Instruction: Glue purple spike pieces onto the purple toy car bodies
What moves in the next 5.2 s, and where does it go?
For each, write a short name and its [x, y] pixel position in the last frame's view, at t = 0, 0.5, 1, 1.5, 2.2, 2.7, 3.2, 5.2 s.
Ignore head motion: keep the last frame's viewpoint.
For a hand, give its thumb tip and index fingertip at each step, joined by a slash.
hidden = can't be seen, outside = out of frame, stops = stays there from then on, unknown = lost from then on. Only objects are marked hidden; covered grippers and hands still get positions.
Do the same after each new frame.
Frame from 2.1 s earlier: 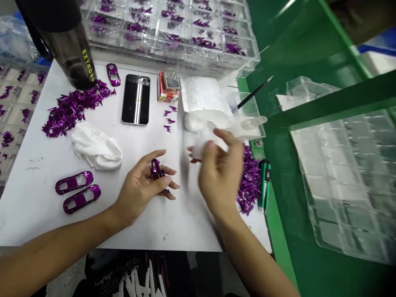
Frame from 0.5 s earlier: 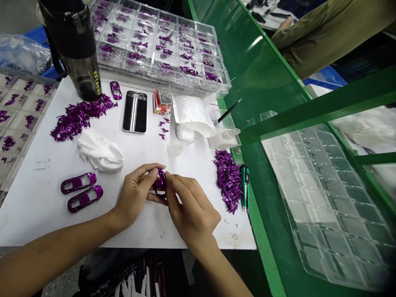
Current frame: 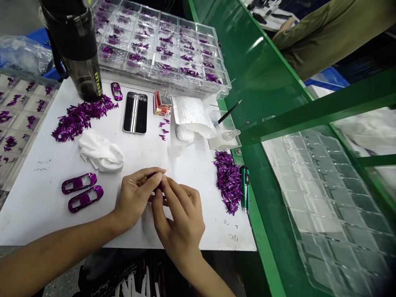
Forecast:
purple toy car body: [159, 188] [164, 196] [146, 279] [141, 260] [143, 252] [137, 270] [144, 254] [159, 171]
left hand: [161, 172]/[164, 172] [169, 176]/[172, 174] outside/[152, 254] [158, 275]/[148, 274] [158, 268]/[153, 247] [156, 291]/[153, 261] [137, 261]/[155, 223] [177, 178]/[164, 156]
right hand: [160, 191]/[160, 174] [161, 185]/[156, 177] [150, 293]/[146, 250] [141, 258]/[135, 243] [131, 253]/[142, 240] [130, 272]/[138, 257] [186, 186]/[192, 193] unknown

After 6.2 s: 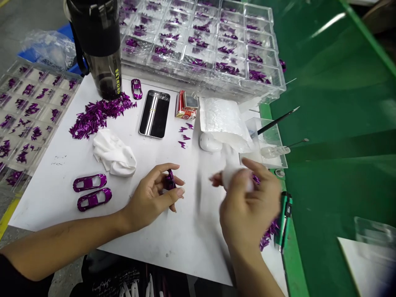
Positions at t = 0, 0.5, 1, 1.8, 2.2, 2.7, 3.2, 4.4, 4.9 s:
translucent white glue bottle: [235, 173] hidden hidden [203, 165] stops
purple toy car body: [170, 181] [173, 195] [168, 196] [165, 190] [169, 195] [169, 189] [170, 194] stops
thin metal needle tool: hidden hidden hidden hidden hidden hidden hidden outside [267, 188]
small purple spike piece: hidden hidden [120, 110] [185, 183] [179, 187] [176, 187] hidden hidden hidden
left hand: [184, 190]/[180, 168] [186, 207]/[186, 193] [181, 205]/[180, 192] [181, 190]/[174, 170] [188, 198]/[180, 175] [186, 200]/[177, 178] [180, 206]/[179, 171] [164, 199]/[170, 197] [165, 198]/[173, 190]
right hand: [224, 166]/[229, 158] [153, 155]/[158, 163] [123, 114]/[120, 114] [185, 187]/[188, 187] [187, 201]/[175, 186] [176, 195]/[172, 186] [176, 201]/[173, 196] outside unknown

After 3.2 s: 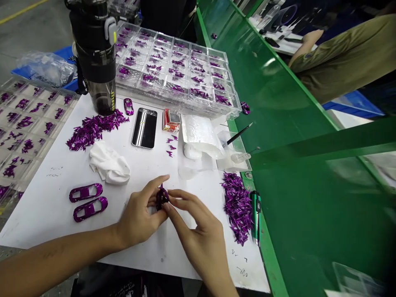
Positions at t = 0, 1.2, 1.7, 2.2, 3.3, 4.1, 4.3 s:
purple toy car body: [162, 197] [163, 200] [163, 202] [162, 203] [162, 205] [173, 207] [170, 208]
thin metal needle tool: hidden [313, 167] [232, 184] [177, 196] hidden hidden hidden
left hand: [172, 208]/[169, 177] [157, 203]/[163, 201] [158, 202]/[165, 194] [162, 203]/[165, 197] [163, 208]/[168, 202] [185, 225]/[186, 197] [185, 226]/[184, 196]
right hand: [168, 203]/[165, 198] [327, 168]/[347, 149] unknown

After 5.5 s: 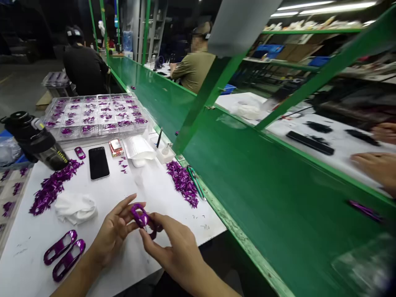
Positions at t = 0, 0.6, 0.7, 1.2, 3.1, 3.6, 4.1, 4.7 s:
translucent white glue bottle: [140, 178] [140, 178] [140, 178] [140, 178] hidden [164, 209] [145, 175] [129, 183]
purple toy car body: [144, 220] [295, 154] [295, 154] hidden hidden hidden hidden hidden
purple toy car body: [177, 133] [177, 133] [189, 144] [168, 201] [129, 208] [130, 209] [131, 207] [135, 208]
left hand: [123, 212]/[135, 197] [136, 207]/[143, 206] [136, 207]/[142, 207] [137, 211]/[139, 196] [128, 201]/[122, 191] [129, 202]/[122, 192] [124, 201]/[120, 190] [126, 204]/[122, 194]
right hand: [148, 227]/[148, 214] [193, 143]/[196, 140] [185, 138]/[188, 134] [171, 214]/[169, 208] unknown

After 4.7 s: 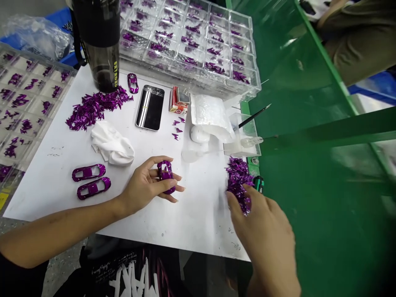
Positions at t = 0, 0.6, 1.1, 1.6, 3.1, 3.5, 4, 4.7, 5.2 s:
small purple spike piece: hidden hidden [186, 191] [185, 189] [188, 184] [176, 172] hidden hidden hidden
left hand: [182, 181]/[173, 162] [181, 181]/[173, 162] [182, 185]/[175, 166] [180, 178]/[171, 161] [179, 181]/[174, 164] [173, 166]/[175, 165] stops
right hand: [229, 193]/[237, 186] [236, 185]/[239, 186] [187, 195]/[185, 188] [185, 195]/[188, 186] [186, 191]/[188, 184] [179, 181]/[176, 173] [177, 181]/[171, 169] [174, 183]/[171, 168] [174, 180]/[170, 172]

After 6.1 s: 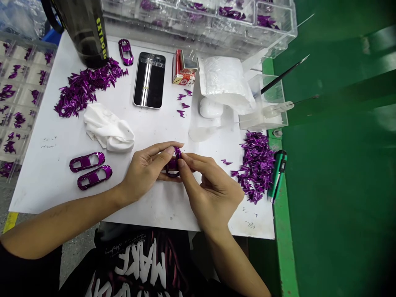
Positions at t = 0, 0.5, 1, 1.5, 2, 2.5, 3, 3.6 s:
purple toy car body: [173, 162] [174, 164] [173, 163] [164, 161] [207, 190] [196, 179] [188, 173] [189, 170]
left hand: [178, 148]/[184, 146] [183, 151]/[188, 149] [179, 146]/[178, 147] [181, 149]/[176, 149] [210, 225]/[231, 170] [201, 197]/[206, 162] [196, 187]/[197, 157] [196, 183]/[198, 154]
right hand: [180, 163]/[178, 160] [179, 166]/[179, 166] [166, 165]/[176, 154] [160, 161]/[159, 155] [198, 197]/[208, 169] [183, 182]/[187, 168] [183, 174]/[181, 163] [196, 170]/[190, 157]

